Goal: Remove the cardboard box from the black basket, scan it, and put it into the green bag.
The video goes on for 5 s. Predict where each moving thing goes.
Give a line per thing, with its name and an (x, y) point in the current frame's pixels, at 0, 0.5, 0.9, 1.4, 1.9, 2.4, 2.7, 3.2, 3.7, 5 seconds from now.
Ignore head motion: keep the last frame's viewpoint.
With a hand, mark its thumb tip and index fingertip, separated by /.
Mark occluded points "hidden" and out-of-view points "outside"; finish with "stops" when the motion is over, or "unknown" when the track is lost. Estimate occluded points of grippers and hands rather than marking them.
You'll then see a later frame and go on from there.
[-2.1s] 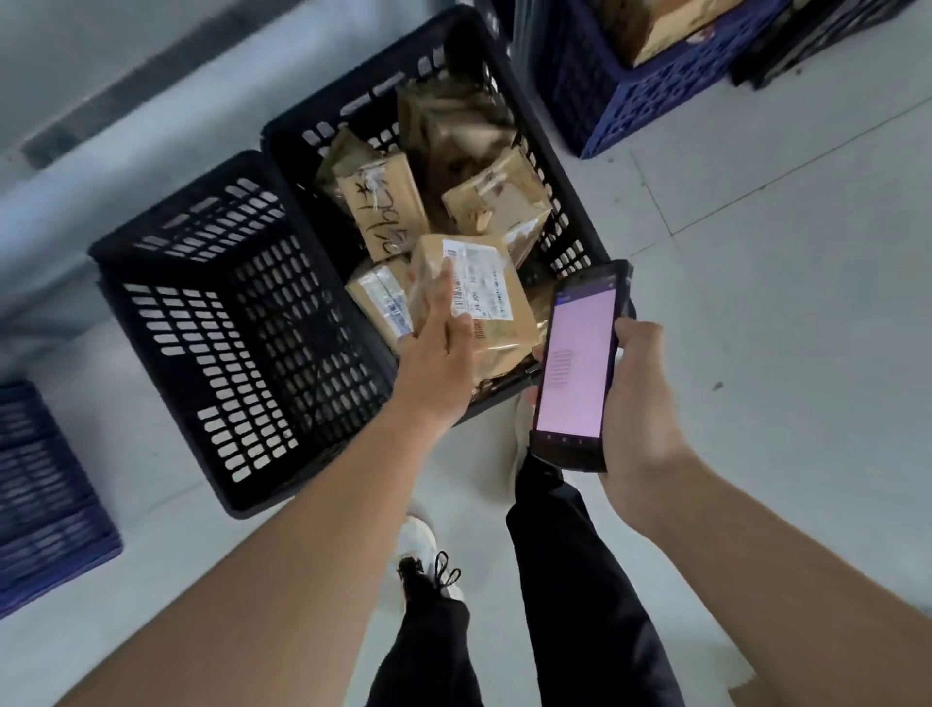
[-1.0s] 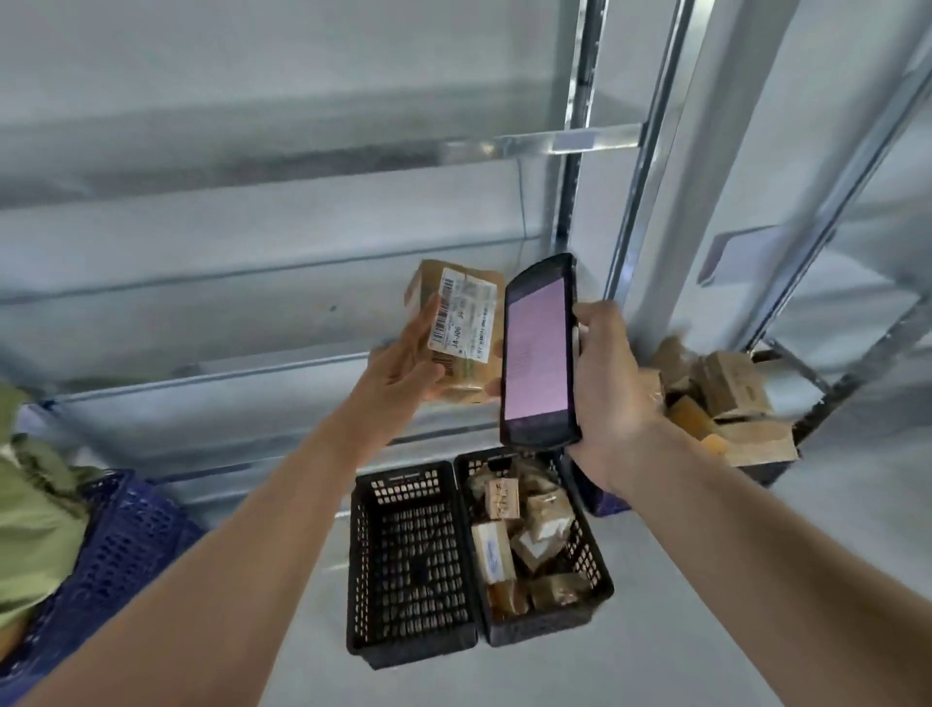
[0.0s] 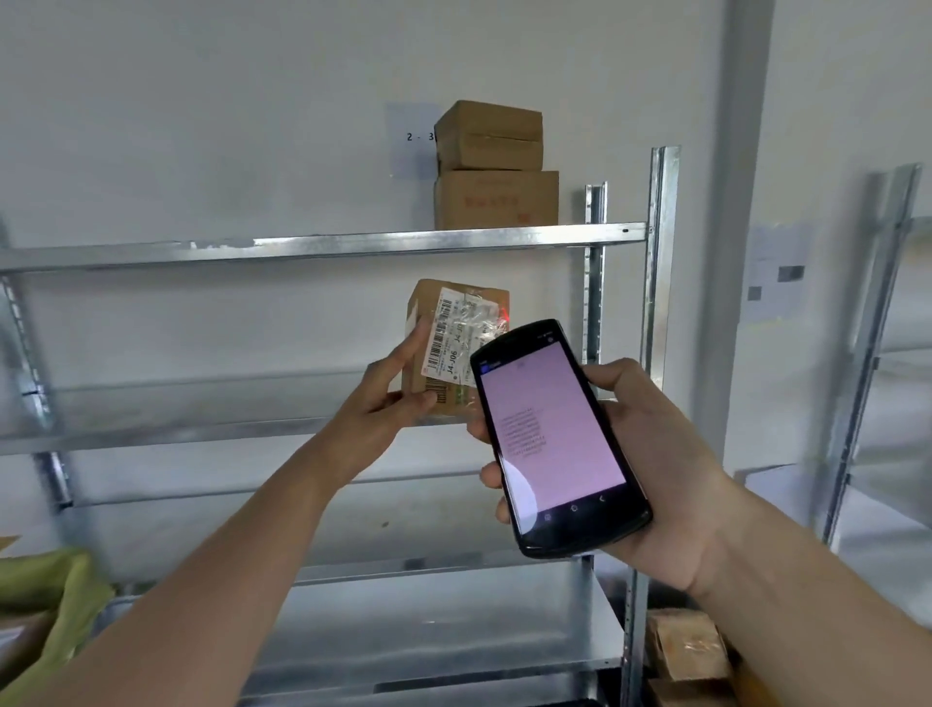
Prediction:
black handheld scanner: (556, 437) (565, 464) (572, 475) (551, 401) (292, 465) outside outside outside outside outside
small taped cardboard box: (456, 347) (467, 333) (472, 329) (454, 349) (211, 430) outside outside outside outside hidden
left hand: (429, 394)/(428, 321) (441, 384)/(447, 310) (446, 381)/(452, 314) (429, 395)/(425, 321) (190, 477)/(162, 401) outside outside outside outside (136, 657)/(148, 665)
right hand: (578, 365)/(497, 393) (579, 377)/(488, 406) (564, 369)/(532, 442) (595, 351)/(521, 356) (329, 421)/(267, 428) outside outside outside outside outside

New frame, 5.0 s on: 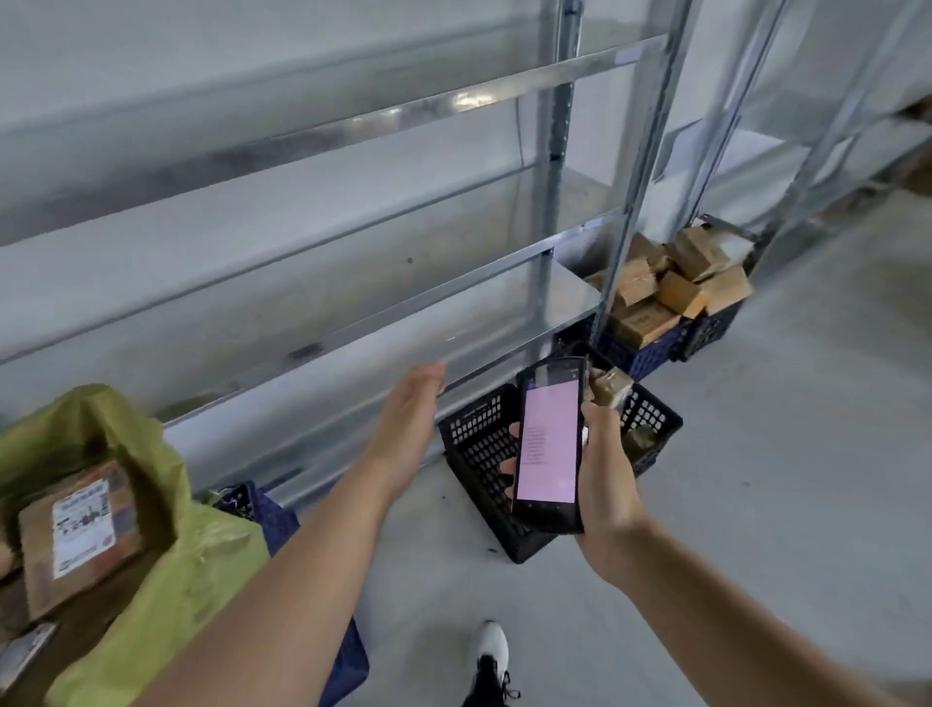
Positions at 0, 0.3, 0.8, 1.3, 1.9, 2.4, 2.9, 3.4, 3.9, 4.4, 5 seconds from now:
black handheld scanner: (550, 445) (602, 388) (624, 339) (634, 343) (623, 386) (632, 389) (618, 357) (619, 302) (694, 218) (929, 26) outside
flat cardboard box with scribbled label: hidden (571, 388) (571, 388) (571, 388) (576, 387) (577, 377) (578, 355) (563, 314) (608, 213) (741, 76) outside
left hand: (438, 369)/(453, 370) (527, 323)/(530, 327) (561, 297)/(563, 302) (575, 340)/(585, 336) (569, 373)/(578, 386) (588, 368)/(567, 386) (591, 378)/(556, 357) (573, 346)/(520, 299) (624, 220)/(535, 211) (724, 76)/(672, 72) outside
right hand: (585, 410)/(526, 430) (625, 361)/(580, 381) (641, 318)/(607, 338) (641, 330)/(623, 345) (625, 371)/(614, 387) (635, 377)/(622, 390) (623, 346)/(609, 354) (631, 284)/(613, 296) (709, 192)/(678, 207) outside outside

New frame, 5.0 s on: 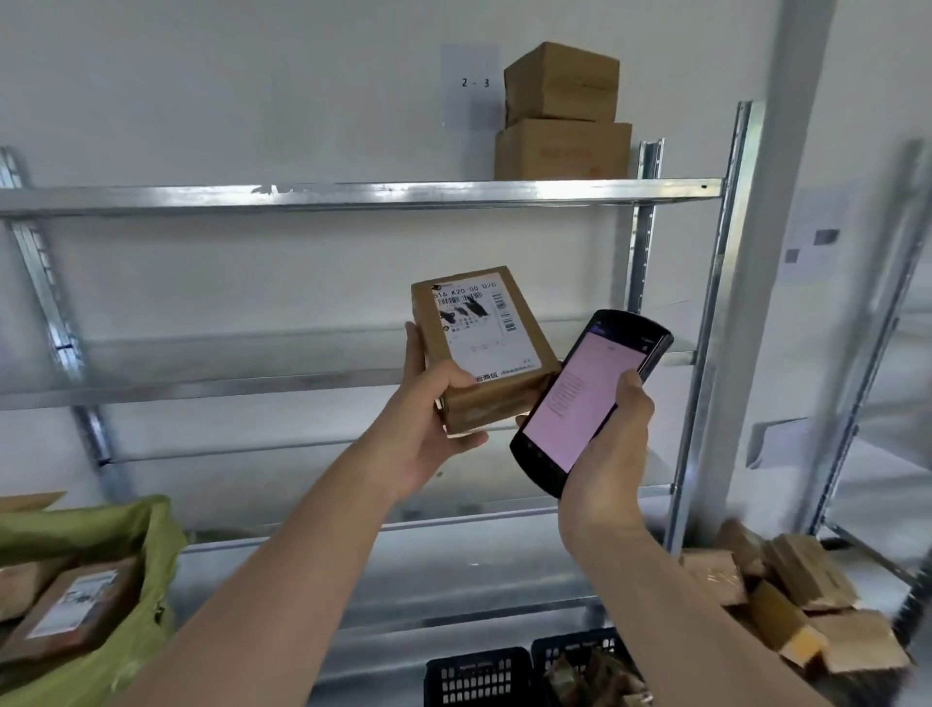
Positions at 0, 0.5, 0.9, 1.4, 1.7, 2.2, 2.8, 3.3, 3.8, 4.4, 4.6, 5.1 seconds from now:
black handheld scanner: (588, 401) (542, 388) (511, 375) (513, 423) (529, 447) (581, 427) (310, 477) outside outside outside outside outside
flat cardboard box with scribbled label: (484, 347) (434, 287) (402, 290) (417, 288) (437, 288) (454, 291) (133, 440) outside outside outside outside outside
left hand: (476, 381)/(444, 318) (409, 337)/(390, 273) (368, 331)/(374, 276) (384, 330)/(392, 274) (397, 332)/(408, 278) (411, 332)/(405, 271) (109, 500)/(68, 426) outside outside outside outside outside/(0, 586)
right hand: (615, 371)/(575, 366) (579, 347)/(514, 352) (547, 316)/(471, 331) (539, 346)/(456, 381) (549, 355)/(455, 394) (616, 349)/(514, 369) (349, 419)/(270, 432) outside outside outside outside outside

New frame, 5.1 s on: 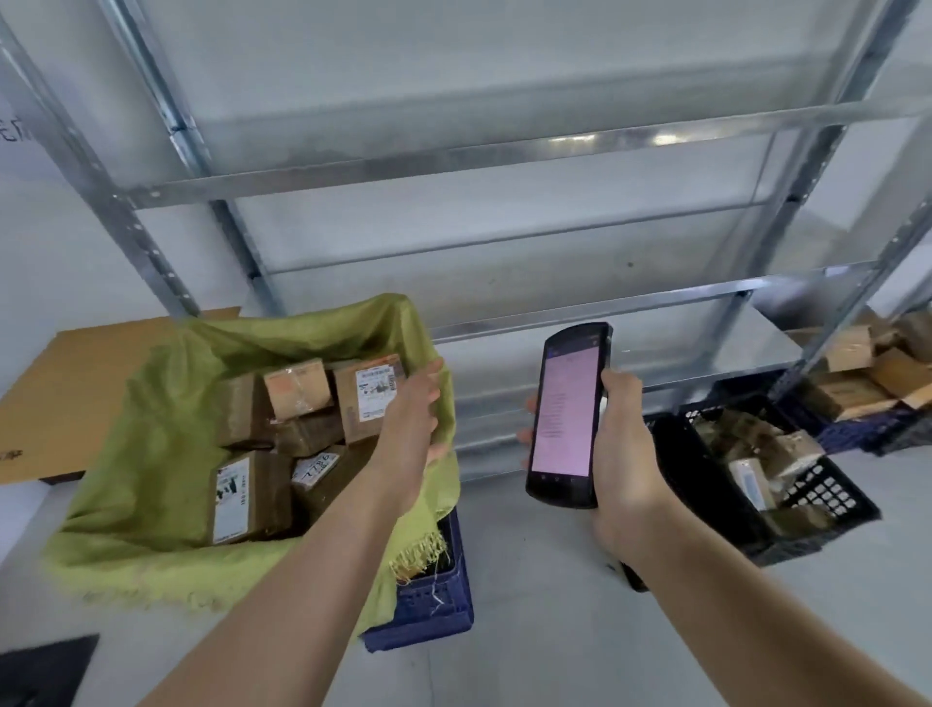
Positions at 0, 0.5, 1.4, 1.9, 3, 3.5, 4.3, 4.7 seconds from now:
black handheld scanner: (568, 415) (870, 489) (913, 428) (887, 445) (867, 453) (913, 404) outside outside
cardboard box with torn label: (794, 452) (794, 452) (794, 452) (794, 452) (812, 421) (829, 375) outside outside
left hand: (436, 369)/(443, 364) (739, 402)/(745, 401) (827, 370)/(821, 376) (803, 402)/(800, 406) (813, 407)/(790, 389) (818, 350)/(794, 345) outside outside
right hand: (599, 375)/(537, 400) (911, 464)/(834, 474) outside/(885, 423) (898, 435)/(870, 449) (878, 446)/(854, 449) outside/(901, 393) outside outside

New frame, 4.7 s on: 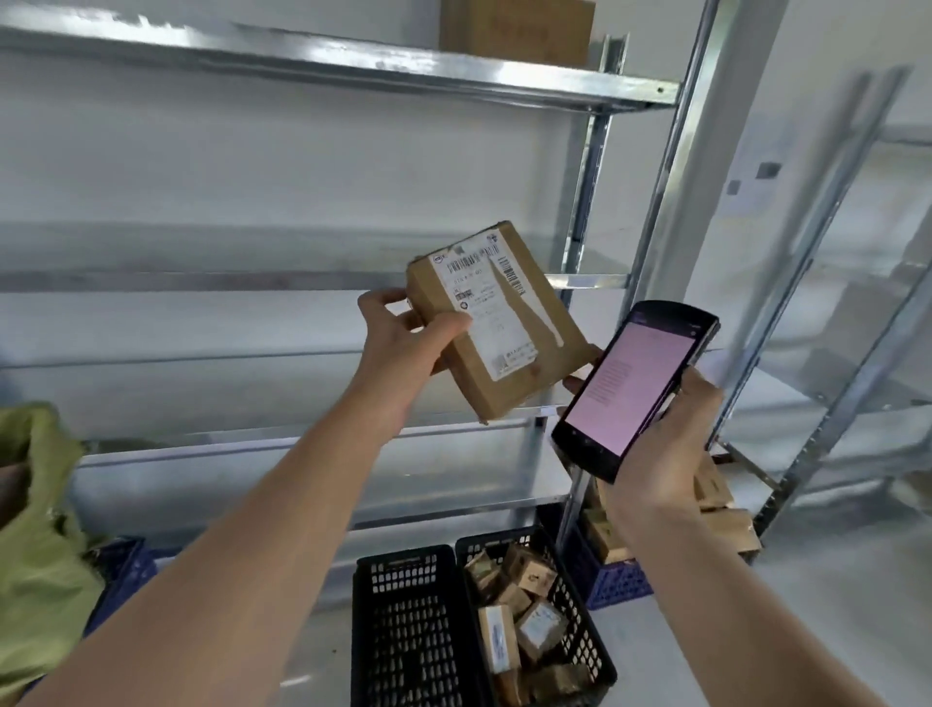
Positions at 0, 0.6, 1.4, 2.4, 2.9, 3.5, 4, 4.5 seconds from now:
black handheld scanner: (632, 389) (294, 297) outside outside outside outside outside outside
cardboard box with torn label: (498, 318) (191, 164) outside outside (1, 176) outside outside outside
left hand: (462, 324)/(417, 299) (102, 213)/(63, 105) outside outside outside outside outside outside
right hand: (670, 362)/(619, 365) (346, 271)/(277, 228) outside outside outside (28, 200)/outside outside outside

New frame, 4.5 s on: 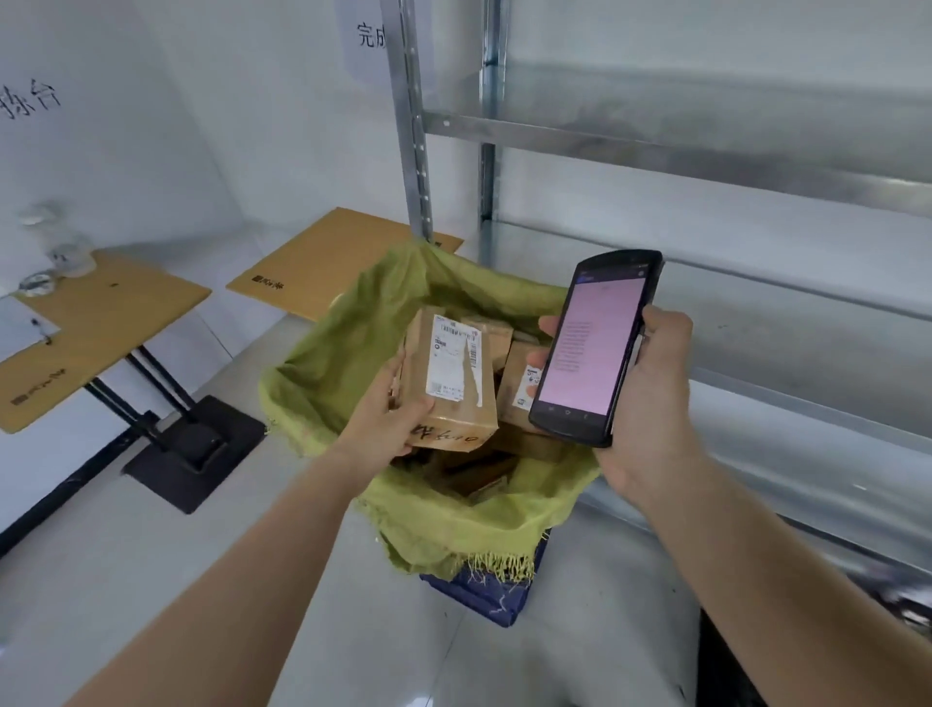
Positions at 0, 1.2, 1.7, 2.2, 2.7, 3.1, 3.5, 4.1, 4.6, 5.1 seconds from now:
black handheld scanner: (594, 347) (660, 472) outside outside outside outside outside outside outside outside
cardboard box with torn label: (447, 379) (430, 432) (430, 432) hidden hidden hidden hidden hidden hidden hidden
left hand: (431, 394)/(403, 347) (566, 376)/(577, 363) outside outside outside outside outside outside outside outside
right hand: (639, 310)/(569, 307) (718, 453)/(641, 434) outside unknown

